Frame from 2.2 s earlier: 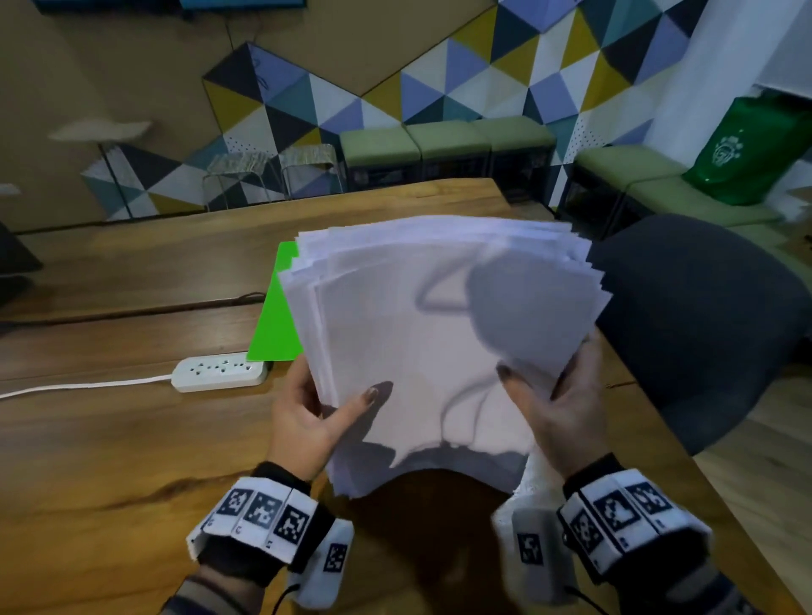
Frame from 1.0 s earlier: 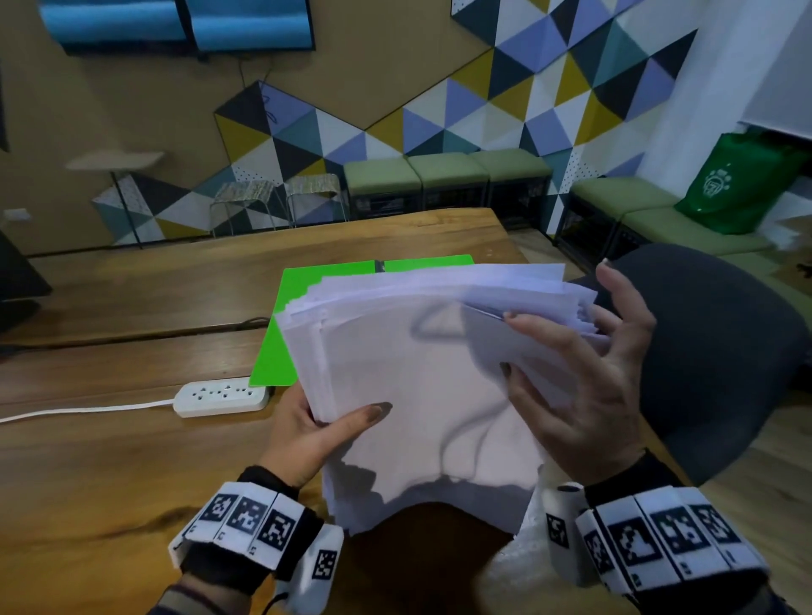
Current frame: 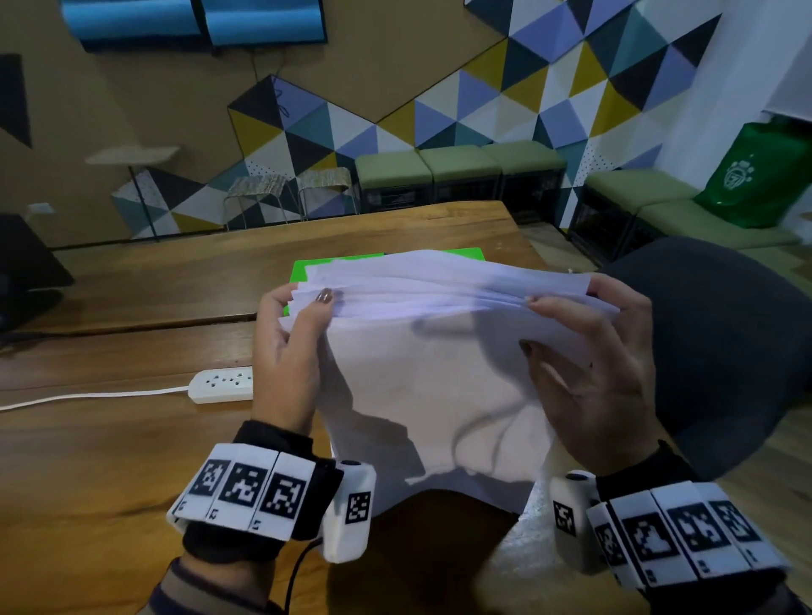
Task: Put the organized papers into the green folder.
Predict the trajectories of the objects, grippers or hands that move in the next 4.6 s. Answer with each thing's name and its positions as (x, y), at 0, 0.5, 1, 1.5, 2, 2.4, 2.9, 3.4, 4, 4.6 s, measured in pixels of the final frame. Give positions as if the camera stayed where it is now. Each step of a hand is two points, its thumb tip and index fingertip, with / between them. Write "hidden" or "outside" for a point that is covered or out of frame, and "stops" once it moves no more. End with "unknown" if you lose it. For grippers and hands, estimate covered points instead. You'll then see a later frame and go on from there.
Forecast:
stack of white papers: (438, 374) (435, 377) (433, 379) (435, 378) (432, 384) (430, 386) (445, 392) (451, 336) (435, 397) (436, 382)
left hand: (328, 300)/(321, 285) (328, 284)/(344, 294) (325, 293)/(344, 299) (333, 266)/(341, 285) (342, 269)/(333, 293) (354, 278)/(340, 274) (379, 375)/(366, 350) (384, 388)/(372, 358) (384, 442)/(372, 416) (383, 439)/(369, 445)
right hand: (535, 340)/(540, 296) (533, 347)/(542, 291) (535, 347)/(531, 297) (530, 348)/(536, 295) (525, 354)/(524, 303) (535, 343)/(528, 309) (525, 366)/(599, 260) (493, 394)/(501, 365) (490, 452)/(505, 443) (480, 433)/(492, 427)

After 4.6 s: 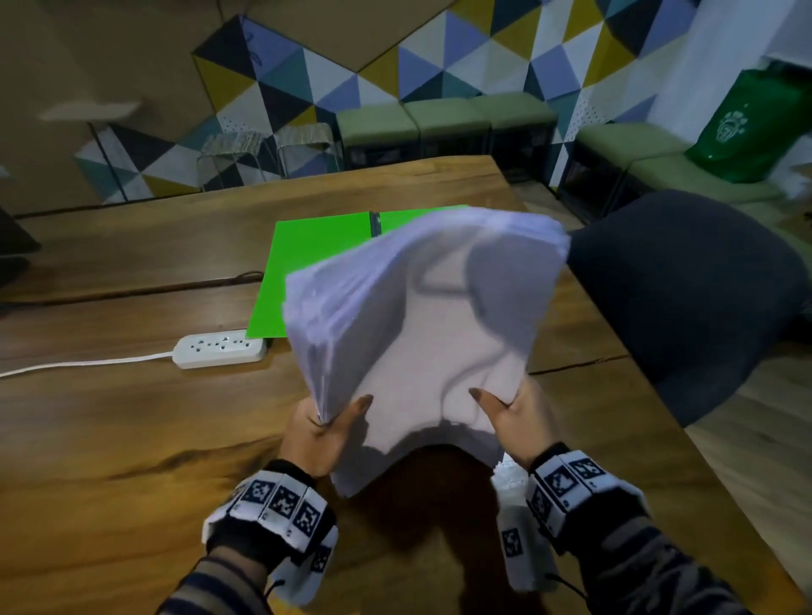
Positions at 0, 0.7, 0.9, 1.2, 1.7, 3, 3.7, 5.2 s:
stack of white papers: (425, 336) (395, 321) (411, 354) (396, 345) (410, 358) (405, 385) (403, 370) (410, 328)
left hand: (374, 394)/(359, 400) (267, 371)/(278, 356) (237, 365)/(281, 340) (304, 351)/(302, 343) (340, 407)/(325, 396) (323, 409)/(310, 378) (328, 419)/(324, 404) (362, 399)/(358, 389)
right hand: (470, 385)/(481, 379) (519, 382)/(527, 347) (533, 371)/(539, 342) (500, 372)/(506, 359) (489, 407)/(500, 394) (493, 416)/(509, 387) (508, 386)/(520, 383) (454, 407)/(459, 406)

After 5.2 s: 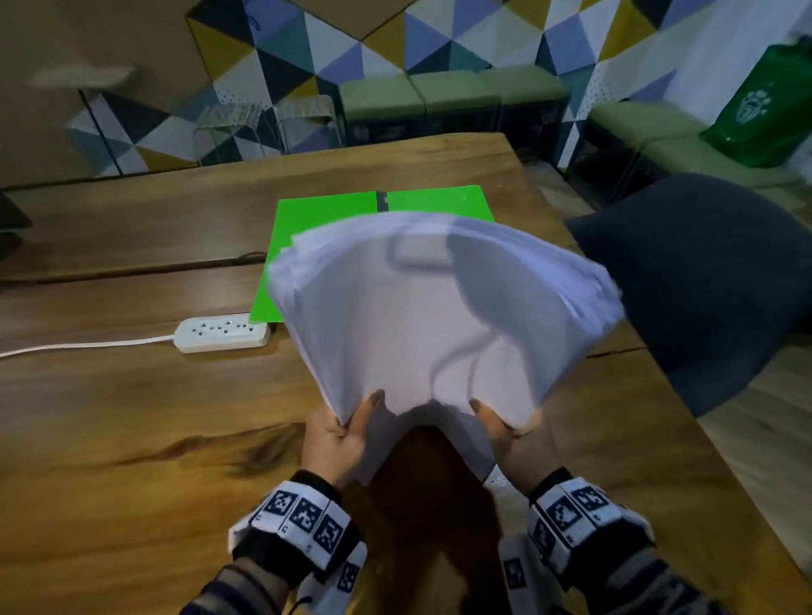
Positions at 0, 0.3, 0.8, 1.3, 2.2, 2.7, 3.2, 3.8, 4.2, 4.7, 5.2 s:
stack of white papers: (434, 323) (417, 304) (460, 270) (491, 251) (451, 366) (454, 366) (508, 365) (530, 302) (518, 280) hidden hidden
green folder with dark spine: (378, 203) (378, 203) (378, 203) (376, 235) (352, 361) (358, 367) (444, 357) (482, 368) (472, 363) (445, 356) (438, 357)
left hand: (374, 392)/(371, 382) (379, 340)/(378, 330) (407, 294)/(414, 298) (339, 297)/(336, 309) (368, 463)/(380, 493) (398, 464)/(399, 486) (455, 497)/(431, 435) (449, 448)/(437, 398) (390, 394)/(357, 370) (375, 380)/(352, 365) (368, 391)/(355, 367)
right hand: (470, 402)/(476, 401) (486, 339)/(498, 327) (497, 319)/(481, 323) (517, 317)/(515, 308) (475, 430)/(486, 424) (466, 427)/(494, 419) (612, 410)/(602, 407) (539, 398)/(550, 391) (528, 345)/(546, 341) (493, 340)/(498, 335) (490, 316)/(498, 324)

